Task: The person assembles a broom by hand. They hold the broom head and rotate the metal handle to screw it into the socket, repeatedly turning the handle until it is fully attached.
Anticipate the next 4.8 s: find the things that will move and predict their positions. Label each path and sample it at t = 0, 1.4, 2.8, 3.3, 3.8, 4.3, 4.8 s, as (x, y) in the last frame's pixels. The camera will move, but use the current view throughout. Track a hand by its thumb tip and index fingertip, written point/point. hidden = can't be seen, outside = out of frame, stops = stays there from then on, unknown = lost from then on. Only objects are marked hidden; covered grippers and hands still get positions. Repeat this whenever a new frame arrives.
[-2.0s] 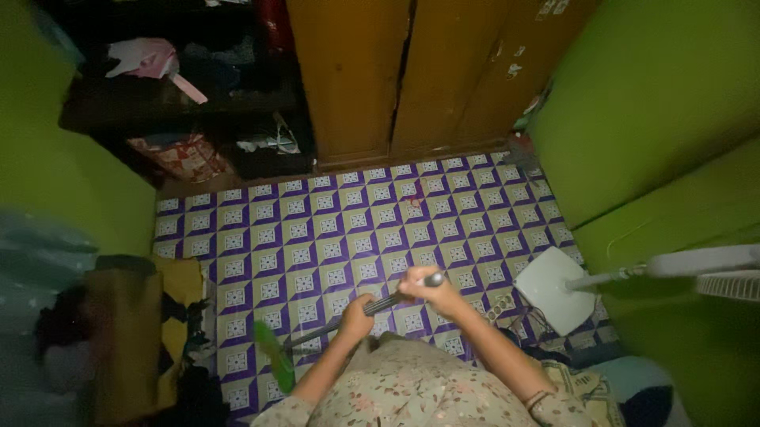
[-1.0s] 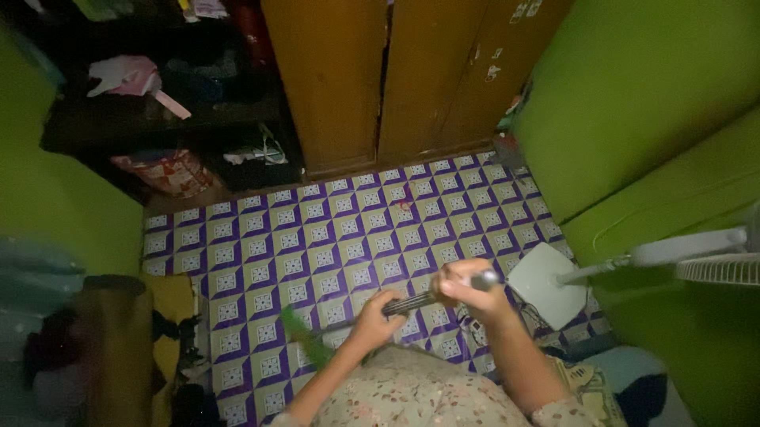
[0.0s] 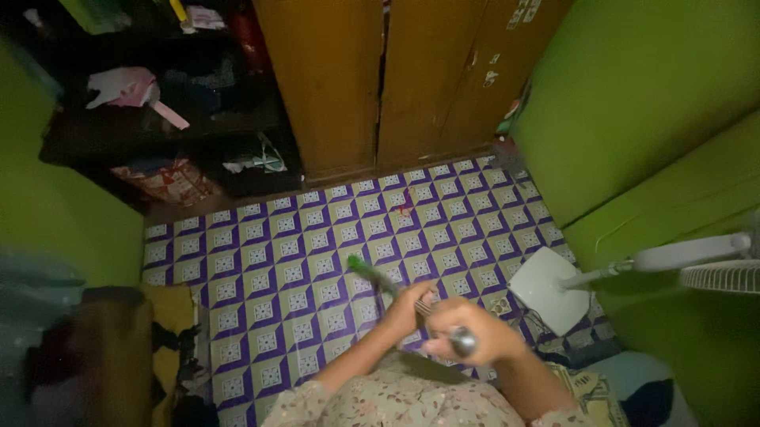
green broom with metal handle: (389, 288) (431, 337) (362, 346) (433, 272) (412, 323) (401, 317) (387, 313)
left hand: (432, 301)/(435, 296) (488, 335)/(496, 330) (399, 322)/(401, 305) (464, 304)/(464, 280) (452, 308)/(461, 296) (436, 307)/(445, 291) (427, 307)/(436, 283)
right hand: (431, 352)/(461, 342) (511, 347)/(537, 350) (430, 302)/(442, 307) (467, 344)/(492, 336) (485, 279)/(494, 295) (458, 286)/(469, 302) (444, 283)/(458, 294)

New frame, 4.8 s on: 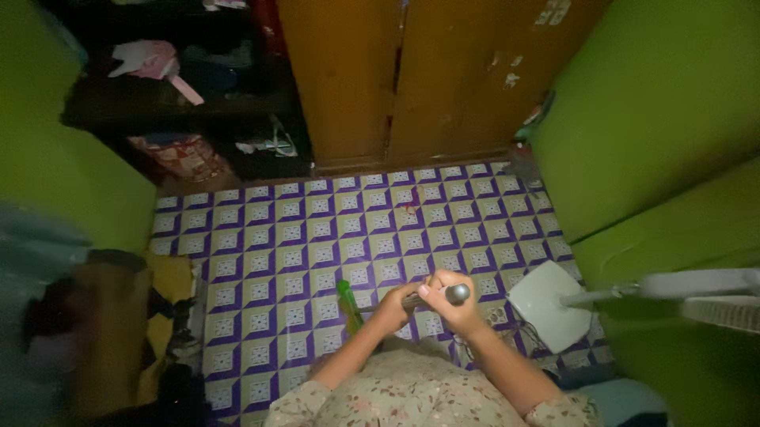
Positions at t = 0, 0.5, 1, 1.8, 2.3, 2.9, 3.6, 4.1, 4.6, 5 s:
green broom with metal handle: (368, 311) (283, 322) (322, 292) (297, 320) (353, 293) (407, 304) (454, 263) (421, 335) (444, 299) (457, 272)
left hand: (412, 310)/(424, 287) (334, 299)/(335, 289) (369, 282)/(374, 277) (350, 298)/(353, 285) (395, 287)/(403, 276) (457, 311)/(464, 302) (454, 287)/(457, 281) (509, 335)/(523, 322) (487, 332)/(493, 314) (471, 309)/(470, 300)
right hand: (425, 288)/(438, 300) (342, 270)/(351, 280) (342, 284)/(362, 291) (372, 271)/(385, 280) (403, 281)/(421, 291) (496, 332)/(525, 336) (425, 342)/(440, 339) (520, 334)/(553, 336) (483, 359)/(512, 360) (453, 371)/(480, 362)

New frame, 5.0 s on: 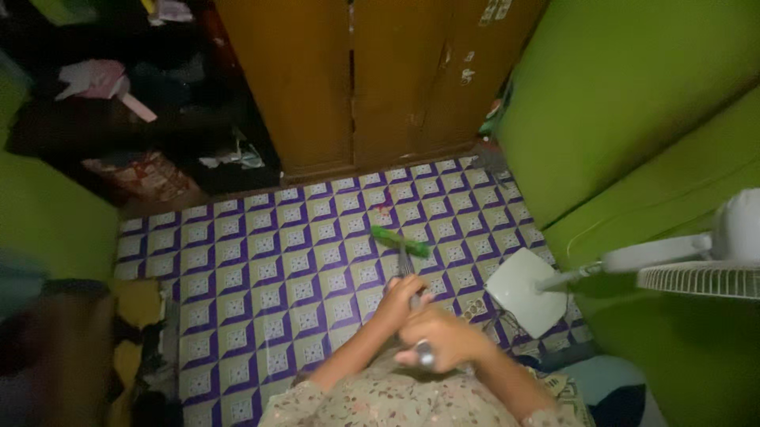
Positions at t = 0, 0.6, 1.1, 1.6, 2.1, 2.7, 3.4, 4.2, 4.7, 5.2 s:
green broom with metal handle: (405, 263) (342, 333) (362, 271) (287, 350) (310, 304) (253, 295) (254, 304) (244, 313) (306, 282) (340, 270)
left hand: (427, 299)/(425, 290) (388, 312)/(394, 303) (381, 291)/(385, 274) (337, 329)/(339, 314) (359, 296)/(362, 291) (308, 297)/(312, 273) (306, 298)/(316, 284) (312, 305)/(313, 289) (355, 287)/(358, 283) (391, 298)/(397, 288)
right hand: (402, 362)/(428, 349) (399, 307)/(421, 313) (365, 378)/(386, 358) (369, 312)/(374, 317) (361, 316)/(382, 315) (315, 318)/(333, 316) (291, 289)/(311, 290) (311, 276)/(322, 284) (338, 292)/(360, 300) (394, 343)/(409, 337)

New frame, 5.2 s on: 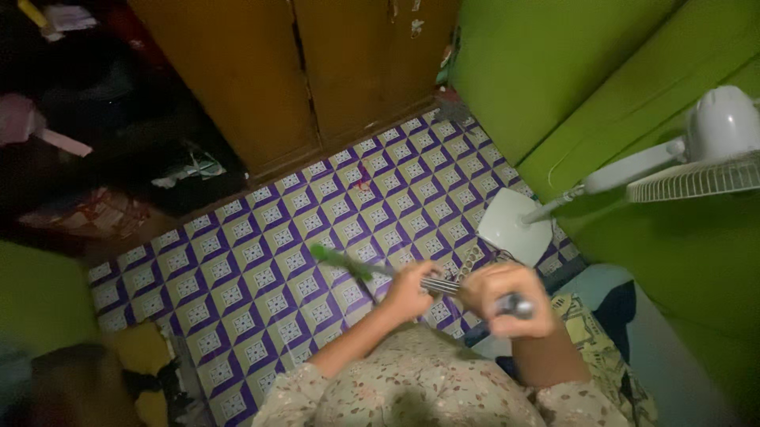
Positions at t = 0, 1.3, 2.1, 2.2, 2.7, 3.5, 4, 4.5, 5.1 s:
green broom with metal handle: (384, 272) (410, 291) (405, 259) (392, 284) (353, 334) (351, 291) (288, 283) (261, 216) (186, 264)
left hand: (432, 283)/(436, 272) (467, 302)/(470, 296) (445, 278)/(445, 271) (428, 296)/(440, 282) (385, 311)/(385, 295) (392, 280)/(389, 261) (330, 259)/(331, 253) (322, 216)/(320, 214) (234, 250)/(236, 237)
right hand: (481, 337)/(489, 325) (476, 340)/(500, 341) (505, 345)/(522, 331) (526, 323)/(531, 312) (424, 297)/(437, 296) (464, 275)/(478, 274) (338, 245)/(353, 244) (289, 249)/(309, 235) (225, 226)/(240, 228)

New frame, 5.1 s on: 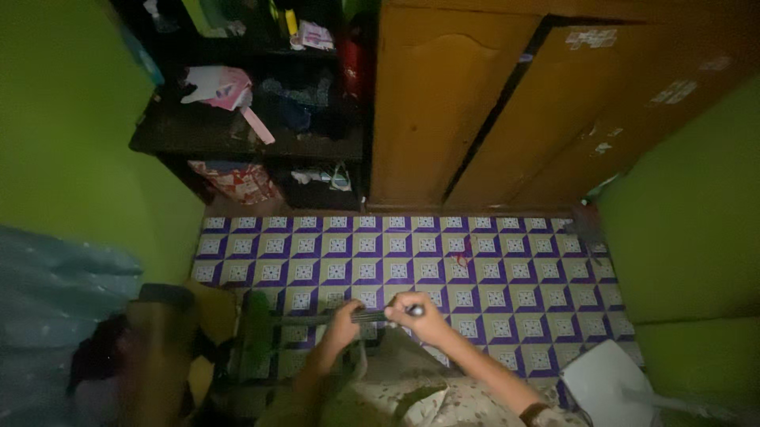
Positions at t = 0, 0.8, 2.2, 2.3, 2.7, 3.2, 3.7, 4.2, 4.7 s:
green broom with metal handle: (323, 318) (377, 271) (391, 259) (372, 260) (384, 271) (428, 256) (376, 260) (464, 238) (507, 248)
left hand: (360, 315)/(367, 302) (419, 292)/(428, 283) (425, 289)/(435, 273) (409, 285)/(415, 267) (420, 281)/(424, 278) (463, 303)/(468, 279) (414, 267)/(411, 261) (492, 266)/(495, 264) (518, 289)/(529, 284)
right hand: (386, 313)/(397, 322) (443, 323)/(462, 329) (489, 294)/(495, 307) (458, 272)/(470, 288) (455, 272)/(466, 287) (529, 307)/(536, 317) (438, 277)/(449, 287) (531, 275)/(532, 285) (569, 282)/(571, 298)

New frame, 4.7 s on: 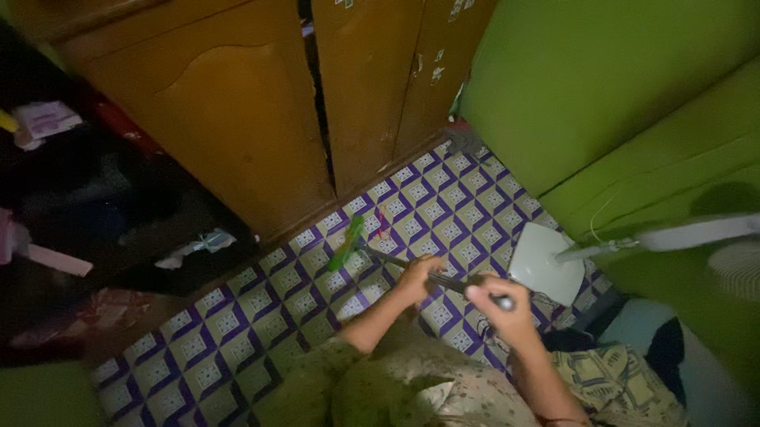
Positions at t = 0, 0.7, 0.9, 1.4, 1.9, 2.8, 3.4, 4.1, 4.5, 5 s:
green broom with metal handle: (401, 263) (393, 261) (407, 264) (374, 327) (367, 332) (364, 388) (390, 332) (427, 385) (462, 370) (547, 394)
left hand: (435, 280)/(442, 270) (434, 283)/(438, 274) (451, 288)/(456, 282) (434, 335)/(440, 323) (422, 327)/(424, 319) (438, 393)/(438, 364) (425, 360)/(422, 336) (477, 397)/(477, 389) (498, 371)/(501, 363) (576, 400)/(577, 405)
right hand: (469, 291)/(479, 305) (455, 296)/(459, 309) (471, 303)/(475, 320) (524, 342)/(512, 344) (452, 353)/(472, 360) outside outside outside outside outside

